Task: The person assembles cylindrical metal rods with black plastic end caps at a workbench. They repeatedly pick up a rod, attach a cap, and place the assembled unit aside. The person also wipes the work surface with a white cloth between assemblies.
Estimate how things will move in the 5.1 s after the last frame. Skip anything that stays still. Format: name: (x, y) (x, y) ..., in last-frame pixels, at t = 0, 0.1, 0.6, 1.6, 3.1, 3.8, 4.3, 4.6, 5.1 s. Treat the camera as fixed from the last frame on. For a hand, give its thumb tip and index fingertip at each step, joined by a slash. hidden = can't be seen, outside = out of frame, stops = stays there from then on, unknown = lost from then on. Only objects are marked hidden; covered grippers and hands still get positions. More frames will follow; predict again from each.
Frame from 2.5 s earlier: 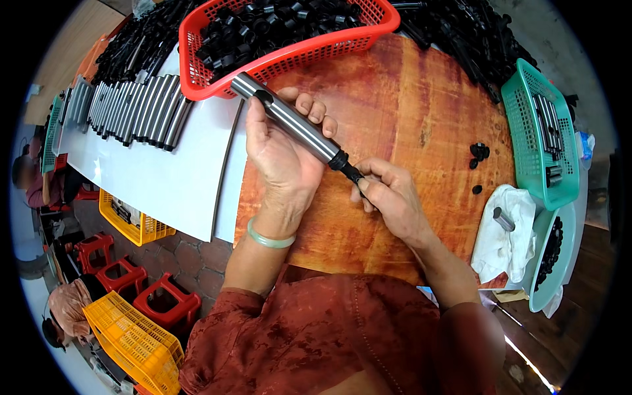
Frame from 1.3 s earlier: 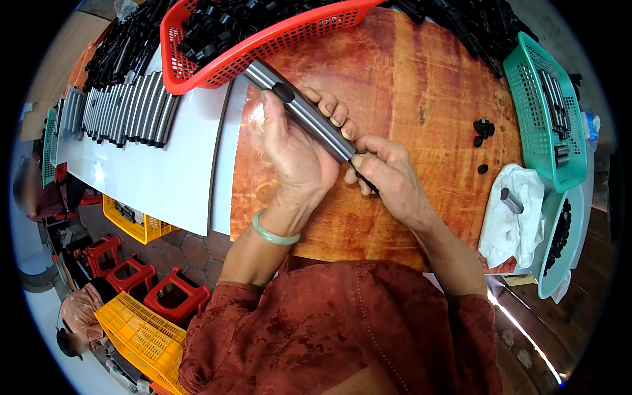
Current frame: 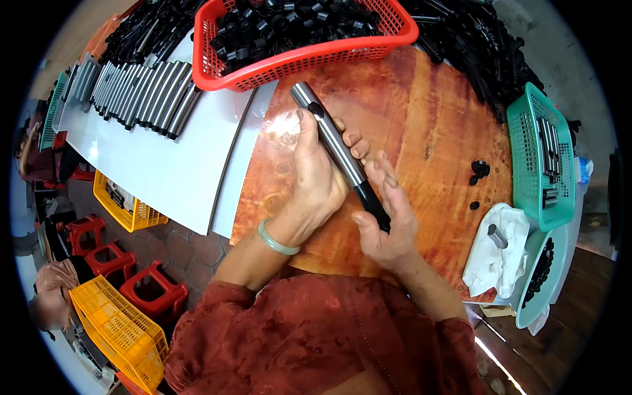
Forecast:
silver metal tube with oval side hole: (330, 135) (329, 132) (321, 147) (339, 160) (349, 168) (352, 170) (354, 165) (349, 163) (358, 177)
long black plastic insert: (373, 205) (375, 204) (370, 207) (368, 208) hidden hidden (385, 217) (380, 216) hidden
left hand: (295, 106)/(339, 125) (293, 106)/(340, 125) (262, 93)/(293, 108) (290, 104)/(318, 124) (308, 110)/(339, 135) (319, 116)/(346, 141) (313, 105)/(341, 129) (311, 103)/(337, 125) (334, 101)/(347, 123)
right hand: (353, 212)/(389, 167) (352, 212)/(381, 168) (358, 220)/(383, 187) (359, 211)/(361, 190) (371, 212)/(376, 182) (359, 208)/(366, 180) (366, 207)/(378, 166) (381, 183)/(377, 160) (380, 215)/(384, 179)

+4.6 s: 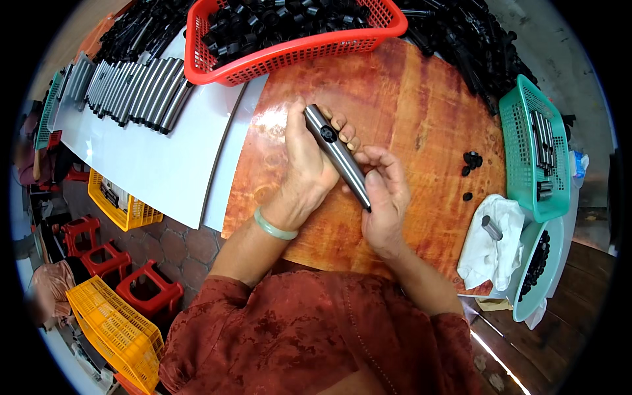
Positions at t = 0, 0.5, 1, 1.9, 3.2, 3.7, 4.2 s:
silver metal tube with oval side hole: (338, 156) (346, 169) (343, 167) (352, 155) (363, 162) (358, 157) (354, 154)
small black oval button: hidden hidden hidden (469, 160) (406, 164) (412, 168) (412, 168)
left hand: (299, 97)/(325, 118) (321, 94)/(334, 115) (326, 106)/(336, 122) (342, 115)/(363, 122) (361, 133)/(378, 125) (357, 125)/(372, 122) (351, 121)/(367, 120)
right hand: (369, 174)/(365, 152) (368, 205)/(371, 170) (345, 209)/(354, 179) (476, 159)/(478, 155) (403, 162)/(409, 158) (372, 311)/(366, 294) (376, 263)/(379, 248)

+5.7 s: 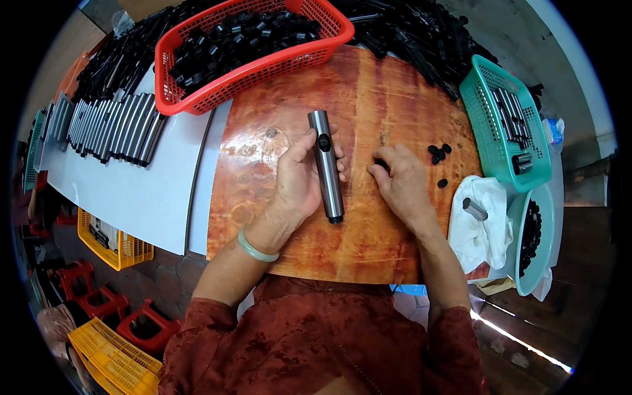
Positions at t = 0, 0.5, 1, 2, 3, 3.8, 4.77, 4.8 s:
silver metal tube with oval side hole: (327, 165) (330, 167) (326, 167) (341, 165) (345, 166) (334, 173) (350, 176) (349, 176)
small black oval button: (380, 163) (363, 148) (367, 138) (355, 155) (355, 157) (336, 154) (356, 167) (357, 167)
left hand: (311, 129)/(336, 128) (313, 134)/(339, 129) (321, 137)/(337, 130) (348, 158)/(338, 123) (354, 161)/(347, 128) (340, 150)/(347, 143) (353, 166)/(357, 138) (353, 166)/(357, 138)
right hand: (374, 167)/(382, 160) (365, 150)/(362, 143) (373, 139)/(368, 130) (360, 162)/(359, 148) (361, 161)/(361, 160) (359, 159)/(358, 162) (356, 174)/(353, 144) (356, 175)/(353, 144)

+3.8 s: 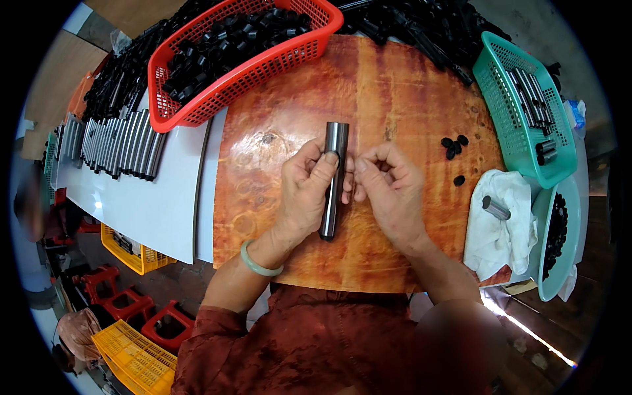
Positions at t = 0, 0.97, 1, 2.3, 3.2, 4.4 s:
silver metal tube with oval side hole: (333, 179) (346, 183) (346, 183) (360, 179) (344, 176) (350, 182)
long black plastic insert: (326, 237) hidden hidden hidden (338, 232) (343, 232)
small black oval button: (333, 158) (352, 172) (353, 172) hidden hidden hidden
left hand: (336, 153)/(346, 145) (348, 171)/(355, 138) (349, 172)/(355, 138) (371, 205)/(362, 142) (346, 146)/(357, 137) (359, 150)/(367, 143)
right hand: (357, 163)/(358, 165) (349, 183)/(350, 146) (350, 183)/(350, 146) (349, 196)/(348, 152) (391, 137)/(373, 138) (249, 48)/(240, 48)

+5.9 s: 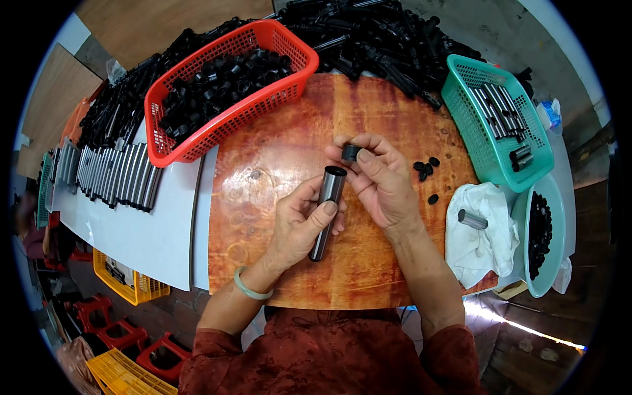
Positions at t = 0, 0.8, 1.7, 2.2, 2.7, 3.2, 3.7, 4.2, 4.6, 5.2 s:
silver metal tube with oval side hole: (326, 211) (328, 209) (335, 207) (344, 222) (359, 237) (372, 251) (359, 219) (321, 199) (308, 201) (321, 216)
round black plastic end cap: (351, 153) (335, 165) (344, 189) (359, 208) (362, 208) (365, 209) (369, 210) (323, 178) (307, 185) (326, 206)
left hand: (334, 204)/(337, 180) (338, 205)/(339, 176) (343, 220)/(351, 202) (363, 249)/(354, 220) (365, 257)/(376, 228) (380, 251)/(370, 238) (366, 229)/(362, 209) (350, 199)/(341, 196) (337, 201)/(328, 201) (353, 224)/(335, 210)
right hand: (363, 153)/(357, 142) (344, 175)/(344, 162) (353, 198)/(336, 174) (321, 171)/(308, 160) (302, 226)/(291, 204) (339, 196)/(335, 170) (344, 141)/(337, 151) (370, 153)/(342, 159) (341, 168)/(331, 170) (467, 212)/(467, 205)

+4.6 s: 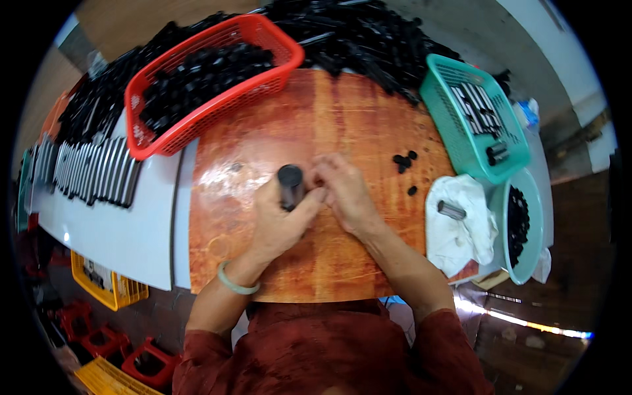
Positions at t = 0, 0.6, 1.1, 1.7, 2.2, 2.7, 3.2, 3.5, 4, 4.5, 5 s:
silver metal tube with oval side hole: (290, 192) (304, 207) (307, 204) (315, 209) (310, 218) (307, 219) (305, 217) (305, 216) (305, 217) (307, 216) (311, 212)
round black plastic end cap: (289, 176) (309, 196) (313, 193) (323, 198) (319, 212) (316, 214) (315, 214) (314, 212) (315, 212) (316, 211) (319, 205)
left hand: (320, 192)/(311, 192) (336, 213)/(318, 200) (340, 215)/(320, 201) (331, 223)/(329, 204) (335, 230)/(329, 212) stops
right hand: (322, 160)/(311, 162) (446, 203)/(446, 196) (445, 214)/(446, 191) (446, 214)/(447, 195) stops

